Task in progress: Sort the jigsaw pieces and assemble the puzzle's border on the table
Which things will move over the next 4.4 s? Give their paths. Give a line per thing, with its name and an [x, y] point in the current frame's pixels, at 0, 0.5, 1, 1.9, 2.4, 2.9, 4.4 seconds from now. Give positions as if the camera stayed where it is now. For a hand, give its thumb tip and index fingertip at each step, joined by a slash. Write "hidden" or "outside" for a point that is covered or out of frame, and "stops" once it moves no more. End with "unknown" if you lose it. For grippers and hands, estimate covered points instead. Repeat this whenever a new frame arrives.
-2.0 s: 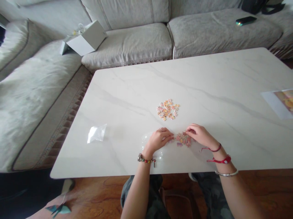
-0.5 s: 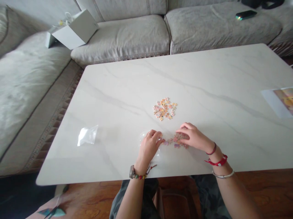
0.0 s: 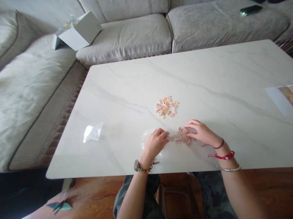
bunch of pink and purple jigsaw edge pieces: [181, 137] [183, 137] [183, 137] [181, 136] [177, 136] [174, 126] [172, 125]
left hand: [168, 141]/[170, 135] [175, 140]/[176, 133] [177, 139]/[180, 134] [172, 139]/[175, 136] [171, 143]/[172, 143] [168, 141]/[170, 141] [162, 138]/[163, 137]
right hand: [188, 134]/[184, 129] [189, 134]/[182, 130] [188, 133]/[185, 130] [185, 141]/[180, 131] [179, 143]/[174, 131] [172, 132]/[167, 123] [173, 119]/[172, 121]

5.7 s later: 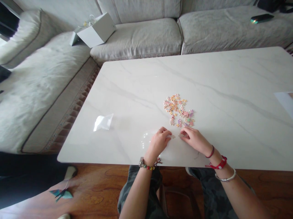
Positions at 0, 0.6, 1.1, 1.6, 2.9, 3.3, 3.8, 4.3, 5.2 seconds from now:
left hand: [169, 138]/[171, 136] [174, 136]/[176, 133] [165, 124]/[168, 121] [170, 125]/[171, 123] [171, 137]/[171, 137] [170, 136]/[170, 134] [170, 136]/[172, 129] [166, 128]/[166, 124] [158, 122]/[157, 120]
right hand: [183, 137]/[181, 136] [193, 131]/[193, 130] [184, 121]/[181, 118] [180, 122]/[177, 121] [178, 137]/[175, 139] [177, 138]/[176, 140] [195, 127]/[192, 123] [198, 123]/[195, 119] [197, 118]/[195, 118]

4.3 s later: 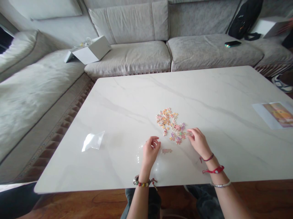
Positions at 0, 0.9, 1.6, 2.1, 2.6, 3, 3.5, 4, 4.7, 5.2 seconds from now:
tan jigsaw border strip: [167, 151] [167, 151] [167, 151] [167, 151] [168, 151] [171, 151] [172, 150] [173, 151] [174, 150] [169, 151]
left hand: [159, 144]/[159, 140] [151, 138]/[151, 136] [151, 138]/[151, 136] [156, 138]/[157, 136] [166, 148]/[167, 145] [167, 152]/[169, 149] [169, 151]/[170, 151] [168, 151]/[169, 152] [171, 152]/[169, 153] [153, 137]/[151, 141]
right hand: [190, 136]/[187, 132] [189, 132]/[187, 132] [182, 135]/[181, 135] [190, 132]/[190, 133] [181, 135]/[180, 136] [176, 151]/[176, 151] [177, 149]/[176, 152] [176, 152]/[175, 151] [178, 147]/[175, 147] [189, 134]/[186, 132]

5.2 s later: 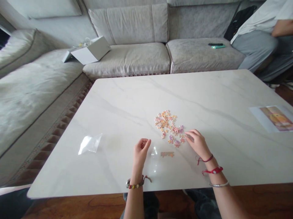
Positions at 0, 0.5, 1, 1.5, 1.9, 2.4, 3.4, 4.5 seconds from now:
left hand: [152, 140]/[150, 144] [146, 139]/[146, 140] [145, 139]/[143, 138] [145, 139]/[143, 138] [144, 139]/[143, 138] [144, 139]/[142, 138] [143, 139]/[142, 138] [170, 146]/[173, 142]
right hand: [187, 137]/[185, 135] [190, 134]/[189, 135] [193, 133]/[190, 133] [190, 135]/[187, 134] [189, 135]/[187, 134] [188, 135]/[186, 134] [176, 142]/[176, 141] [179, 142]/[178, 143]

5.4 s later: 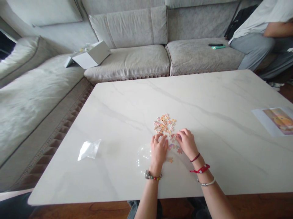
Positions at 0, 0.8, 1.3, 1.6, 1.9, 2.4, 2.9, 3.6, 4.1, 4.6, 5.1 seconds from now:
pinkish brown jigsaw piece: hidden [184, 134] [192, 139] [192, 140] [192, 140] [192, 140] hidden hidden hidden hidden hidden
pale multicolored jigsaw piece: hidden hidden hidden hidden [172, 135] [171, 137] [191, 135] stops
left hand: [166, 141]/[168, 137] [172, 138]/[175, 137] [171, 137]/[172, 137] [162, 138]/[164, 139] [160, 142]/[159, 144] [158, 145]/[159, 144] [160, 144]/[161, 144] [161, 143]/[164, 141] [161, 147]/[164, 145] [163, 155]/[166, 153] [160, 149]/[162, 147]
right hand: [177, 137]/[176, 135] [191, 139]/[183, 134] [197, 140]/[192, 141] [196, 140]/[188, 138] [174, 139]/[171, 137] [173, 137]/[173, 137] [192, 136]/[192, 135] [195, 141]/[193, 141] [187, 145]/[186, 143] [189, 151]/[186, 148] [192, 145]/[189, 141]

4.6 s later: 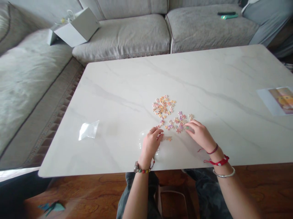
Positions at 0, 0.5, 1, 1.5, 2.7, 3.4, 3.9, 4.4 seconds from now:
left hand: [162, 135]/[164, 133] [159, 128]/[160, 127] [155, 128]/[157, 126] [152, 128]/[155, 126] [156, 129]/[159, 128] [153, 128]/[156, 124] [148, 127]/[151, 124] [152, 127]/[155, 124]
right hand: [188, 131]/[184, 128] [190, 125]/[187, 122] [181, 123]/[178, 122] [195, 119]/[193, 118] [188, 119]/[189, 118] [187, 120]/[184, 117] [185, 119]/[183, 119] [193, 117]/[194, 117]

